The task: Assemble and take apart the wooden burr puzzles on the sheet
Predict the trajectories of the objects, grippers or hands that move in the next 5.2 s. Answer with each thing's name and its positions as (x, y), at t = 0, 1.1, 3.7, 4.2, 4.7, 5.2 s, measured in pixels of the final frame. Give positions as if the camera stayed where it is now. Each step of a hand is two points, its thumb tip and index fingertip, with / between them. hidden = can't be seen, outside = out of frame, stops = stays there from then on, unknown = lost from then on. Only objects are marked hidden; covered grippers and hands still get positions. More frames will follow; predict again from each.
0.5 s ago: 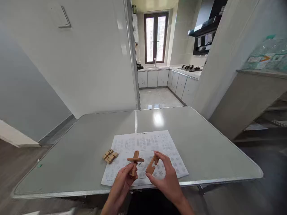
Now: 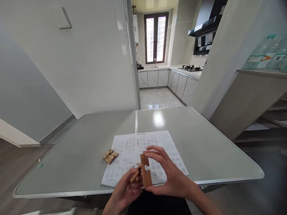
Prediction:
reddish-brown wooden cross puzzle: (137, 173) (140, 185) (152, 191) (151, 186) (157, 155) (165, 138)
left hand: (139, 169)/(137, 174) (143, 177)/(139, 186) (168, 212)/outside (160, 197)/(163, 212) (137, 170)/(138, 176) (130, 164)/(130, 169)

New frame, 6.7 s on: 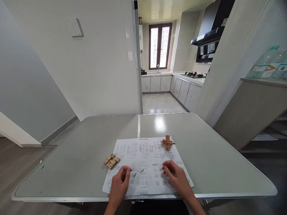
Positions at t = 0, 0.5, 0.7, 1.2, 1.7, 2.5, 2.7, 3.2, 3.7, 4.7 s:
pale wooden burr puzzle pieces: (112, 161) (112, 161) (112, 161) (112, 161) (112, 161) (112, 161) (112, 161) (112, 161) (113, 160) (152, 172)
left hand: (131, 168)/(132, 175) (131, 168)/(131, 175) (131, 169)/(131, 175) (131, 169)/(131, 175) (131, 169)/(131, 175) (131, 169)/(131, 175) (131, 169)/(131, 175) (125, 170)/(126, 174) (118, 160)/(109, 153) (155, 180)/(154, 163)

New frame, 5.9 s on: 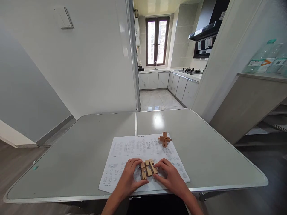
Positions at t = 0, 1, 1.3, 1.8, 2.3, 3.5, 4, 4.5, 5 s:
pale wooden burr puzzle pieces: (148, 169) (146, 167) (145, 168) (146, 169) (144, 169) (142, 165) (142, 165) (145, 168) (144, 169)
left hand: (146, 181)/(145, 164) (149, 174)/(144, 160) (149, 179)/(146, 161) (150, 180)/(146, 161) (148, 176)/(144, 160) (145, 169)/(139, 158) (146, 171)/(140, 158) (148, 176)/(145, 160) (148, 176)/(145, 161)
right hand: (155, 174)/(155, 169) (151, 168)/(149, 165) (151, 170)/(149, 166) (151, 169)/(150, 164) (152, 169)/(149, 166) (150, 179)/(148, 171) (152, 170)/(149, 167) stops

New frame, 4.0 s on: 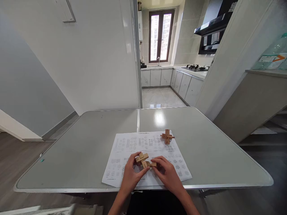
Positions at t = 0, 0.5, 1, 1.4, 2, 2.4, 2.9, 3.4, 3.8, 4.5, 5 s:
pale wooden burr puzzle pieces: (144, 161) (147, 164) (147, 164) (146, 164) (147, 166) (148, 167) (147, 164) (148, 167) (148, 167) (167, 151) (168, 148)
left hand: (148, 167)/(142, 154) (150, 171)/(147, 156) (149, 172)/(147, 157) (147, 171)/(146, 158) (150, 174)/(150, 158) (153, 175)/(152, 158) (152, 174)/(147, 155) (153, 179)/(149, 158) (154, 179)/(150, 158) (150, 170)/(148, 158) (149, 167)/(149, 161)
right hand: (154, 166)/(150, 162) (154, 166)/(151, 163) (155, 167)/(152, 163) (156, 167)/(150, 163) (156, 168)/(149, 163) (155, 169)/(150, 165) (156, 165)/(150, 159) (155, 164)/(153, 169) (155, 165)/(152, 166) (173, 153)/(173, 153) (169, 150)/(170, 154)

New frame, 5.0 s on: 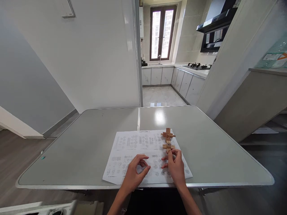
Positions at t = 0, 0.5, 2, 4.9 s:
right hand: (169, 149)/(170, 153) (168, 149)/(169, 154) (157, 157)/(160, 162) (156, 158)/(159, 163)

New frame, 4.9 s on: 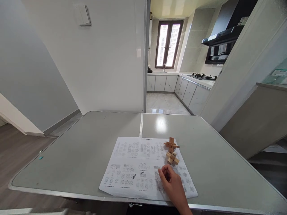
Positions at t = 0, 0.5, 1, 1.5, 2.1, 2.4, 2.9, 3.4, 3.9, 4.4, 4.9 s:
reddish-brown wooden cross puzzle: (171, 145) (171, 145) (171, 145) (171, 145) (171, 144) (171, 144) (167, 143) (155, 181) (151, 189) (152, 190) (151, 186)
right hand: (159, 169)/(162, 176) (159, 169)/(162, 176) (159, 169)/(162, 176) (163, 165)/(166, 171) (173, 143)/(174, 142) (174, 143)/(175, 146) (174, 145)/(172, 147) (164, 183)/(159, 181) (164, 190)/(158, 190) (165, 190)/(159, 189) (164, 188)/(158, 175)

